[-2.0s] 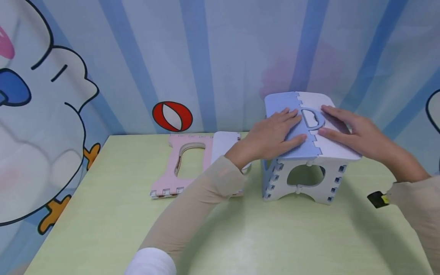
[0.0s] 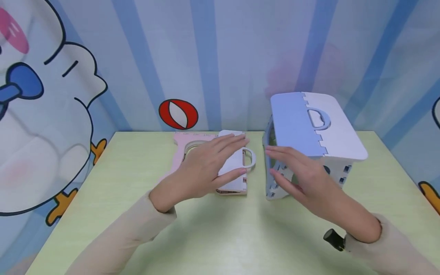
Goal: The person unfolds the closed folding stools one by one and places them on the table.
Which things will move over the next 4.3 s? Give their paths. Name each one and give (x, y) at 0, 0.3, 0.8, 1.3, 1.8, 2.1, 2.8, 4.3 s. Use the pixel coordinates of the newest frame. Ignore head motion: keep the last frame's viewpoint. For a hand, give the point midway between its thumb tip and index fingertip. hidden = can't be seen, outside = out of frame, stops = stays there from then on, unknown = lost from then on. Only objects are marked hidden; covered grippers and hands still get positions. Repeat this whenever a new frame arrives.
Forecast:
pink and white folding stool: (228, 161) (228, 161) (228, 161) (228, 161) (228, 161) (228, 161) (209, 158) (197, 146)
left hand: (244, 155) (223, 157) (197, 163) (188, 173) (183, 179) (180, 179) (179, 180) (171, 176)
right hand: (264, 161) (250, 163) (242, 156) (246, 149) (247, 151) (249, 153) (249, 150) (237, 126)

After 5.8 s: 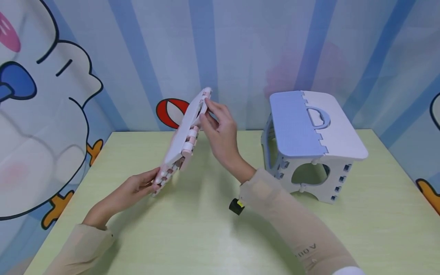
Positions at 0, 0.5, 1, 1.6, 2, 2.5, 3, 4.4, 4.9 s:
pink and white folding stool: (182, 140) (176, 139) (173, 138) (167, 137) (163, 137) (157, 136) (155, 135) (147, 137) (145, 137)
right hand: (204, 109) (191, 104) (185, 101) (175, 98) (167, 96) (157, 95) (152, 95) (138, 97) (136, 97)

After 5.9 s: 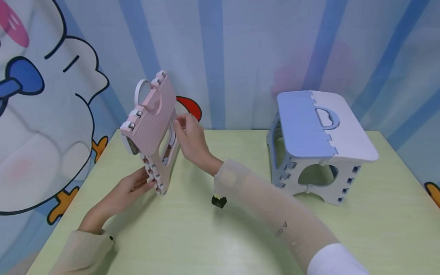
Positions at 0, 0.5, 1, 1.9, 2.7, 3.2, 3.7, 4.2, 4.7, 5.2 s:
pink and white folding stool: (152, 133) (152, 132) (152, 132) (152, 132) (155, 133) (157, 132) (161, 133) (163, 133) stops
right hand: (178, 121) (170, 143) (161, 162) (158, 168) (162, 166) (168, 168) (173, 169) (176, 170) (178, 170) (180, 170)

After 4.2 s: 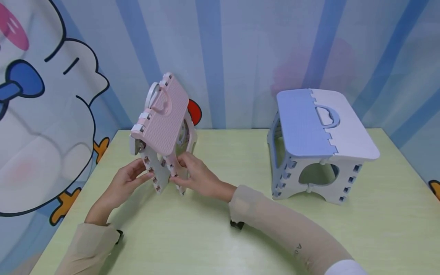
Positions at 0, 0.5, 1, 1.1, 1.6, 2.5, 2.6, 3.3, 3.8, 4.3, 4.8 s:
pink and white folding stool: (163, 134) (164, 133) (165, 134) (166, 134) (168, 134) (170, 134) (171, 134) (173, 135) stops
right hand: (176, 170) (178, 170) (180, 170) (180, 170) (183, 170) (187, 171) (188, 171) (191, 171) (194, 171) (196, 171) (198, 171)

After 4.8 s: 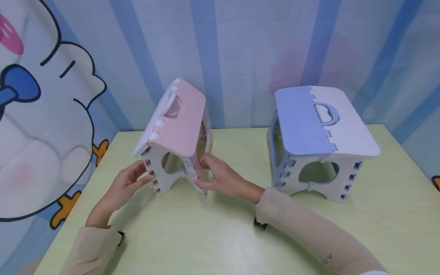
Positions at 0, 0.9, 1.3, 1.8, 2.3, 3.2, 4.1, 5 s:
left hand: (160, 166) (159, 166) (160, 166) (160, 167) (159, 167) (159, 168) (156, 165) (146, 134)
right hand: (197, 172) (200, 172) (201, 173) (203, 172) (204, 172) (206, 172) (211, 156) (213, 122)

